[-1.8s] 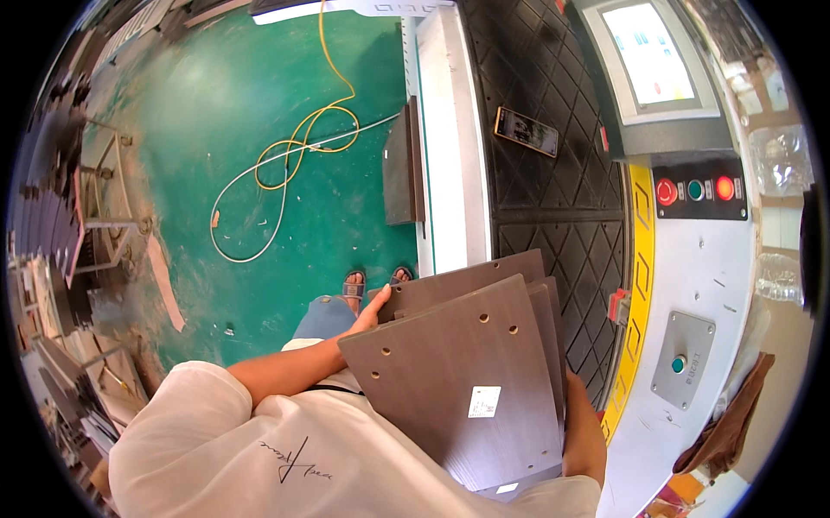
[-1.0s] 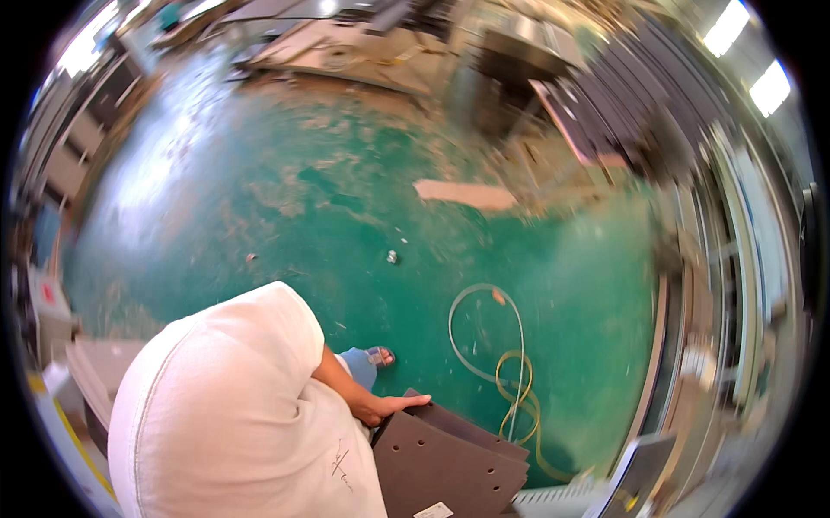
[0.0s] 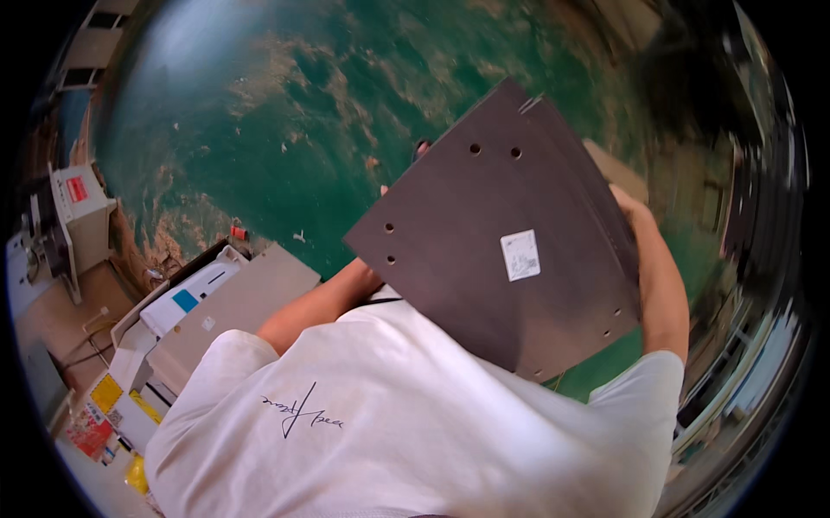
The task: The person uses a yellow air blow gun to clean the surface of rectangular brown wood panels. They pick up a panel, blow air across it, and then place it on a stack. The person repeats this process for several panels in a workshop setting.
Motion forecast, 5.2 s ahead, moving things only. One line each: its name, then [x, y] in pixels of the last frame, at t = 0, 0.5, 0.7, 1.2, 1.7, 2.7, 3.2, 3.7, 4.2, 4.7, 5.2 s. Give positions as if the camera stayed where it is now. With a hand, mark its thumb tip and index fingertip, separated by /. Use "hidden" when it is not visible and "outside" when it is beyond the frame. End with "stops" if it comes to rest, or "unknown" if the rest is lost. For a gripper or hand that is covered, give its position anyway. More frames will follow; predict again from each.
stack of brown wood panels: [503, 233] outside outside hidden hidden hidden hidden hidden hidden hidden hidden
left hand: [384, 190]/[425, 197] [270, 31]/[307, 24] outside outside unknown
right hand: [583, 194]/[575, 202] outside outside outside outside unknown

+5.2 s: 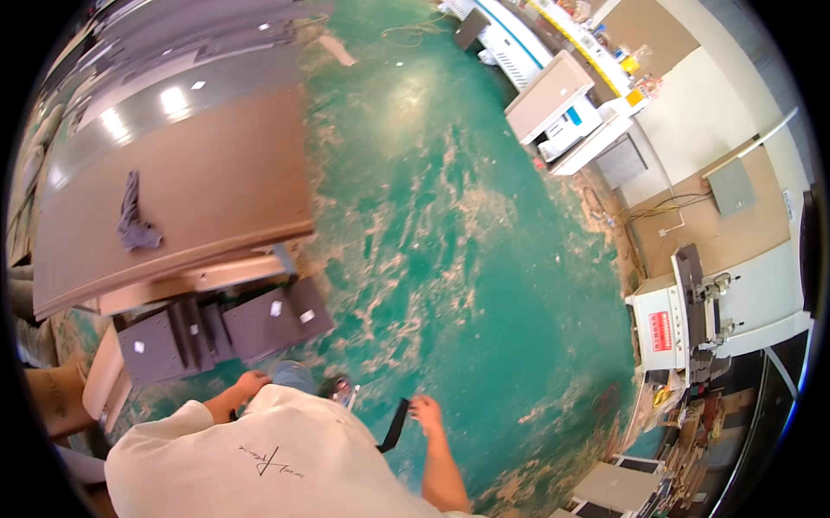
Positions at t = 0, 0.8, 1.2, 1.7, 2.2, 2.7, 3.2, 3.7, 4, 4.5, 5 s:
stack of brown wood panels: hidden hidden [554, 47] [554, 47] [554, 47] [551, 50] [547, 44] [547, 40] [539, 32] [525, 37] [529, 41]
left hand: [269, 375]/[269, 378] [415, 162]/[408, 166] [420, 137]/[419, 140] [464, 83]/[462, 88] [497, 42]/[492, 46] [546, 42]/[542, 48] [550, 40]/[549, 48] [550, 39]/[546, 46] [543, 32]/[541, 40] [538, 38]/[538, 47] [556, 65]/[548, 71]
right hand: [416, 395]/[415, 392] [504, 289]/[500, 294] [522, 163]/[520, 166] [536, 98]/[533, 102] [547, 52]/[547, 58] [564, 67]/[561, 76] [549, 52]/[544, 58] [547, 49]/[545, 59] [541, 41]/[538, 53] [516, 44]/[515, 56] [509, 34]/[500, 49]

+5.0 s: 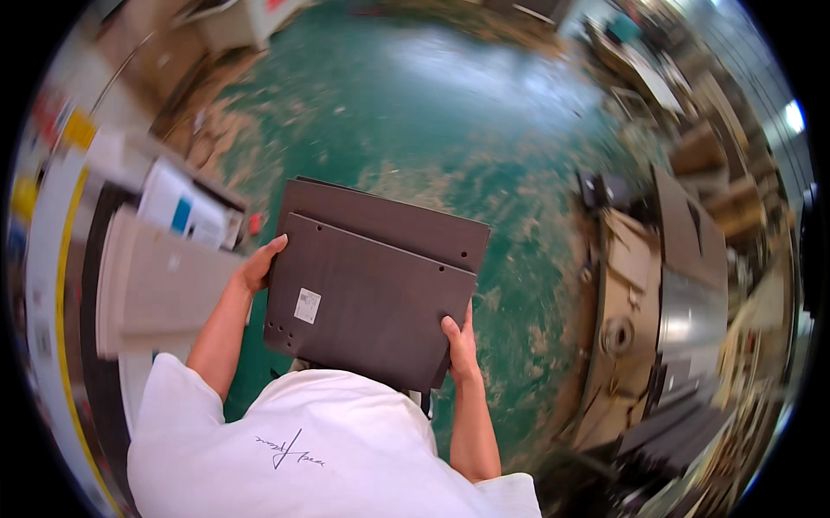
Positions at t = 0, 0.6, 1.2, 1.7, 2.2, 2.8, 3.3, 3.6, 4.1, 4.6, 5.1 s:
stack of brown wood panels: [373, 287] [560, 118] [620, 100] [639, 135] [620, 175] [620, 173] [620, 173] [620, 173] hidden hidden hidden
left hand: [290, 225]/[309, 232] [510, 80]/[507, 94] [611, 72]/[605, 78] [648, 127]/[643, 133] [636, 183]/[631, 192] [601, 153]/[598, 155] [603, 141]/[600, 147] [589, 170]/[580, 174] [558, 300]/[554, 300] [523, 405]/[519, 400] [493, 494]/[493, 491]
right hand: [449, 306]/[467, 282] [590, 149]/[580, 157] [626, 146]/[615, 137] [619, 162]/[614, 157] [594, 184]/[592, 183] [582, 125]/[575, 122] [542, 133]/[536, 136] [544, 177]/[536, 184] [473, 187]/[470, 186] [400, 394]/[403, 391] [374, 462]/[376, 459]

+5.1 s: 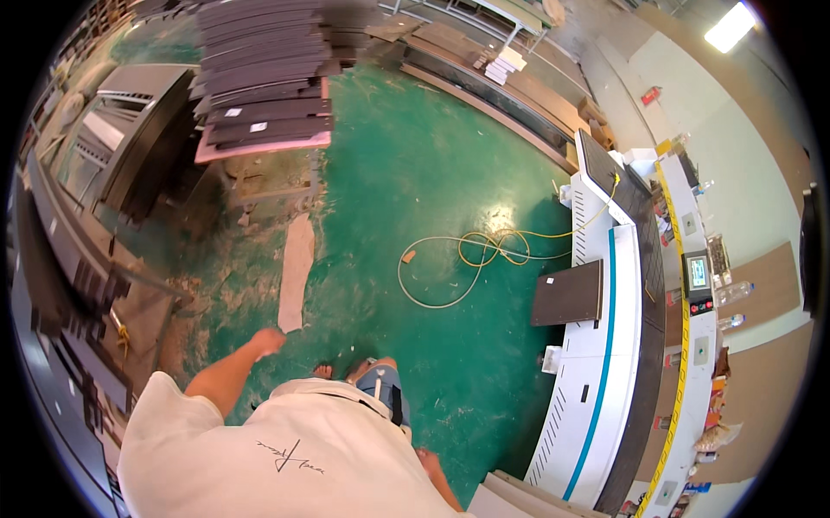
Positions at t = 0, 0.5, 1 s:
left hand: [283, 346]/[283, 344] [349, 261]/[346, 266] [444, 135]/[439, 138]
right hand: [413, 448]/[410, 447] [517, 264]/[514, 265] [591, 195]/[591, 198]

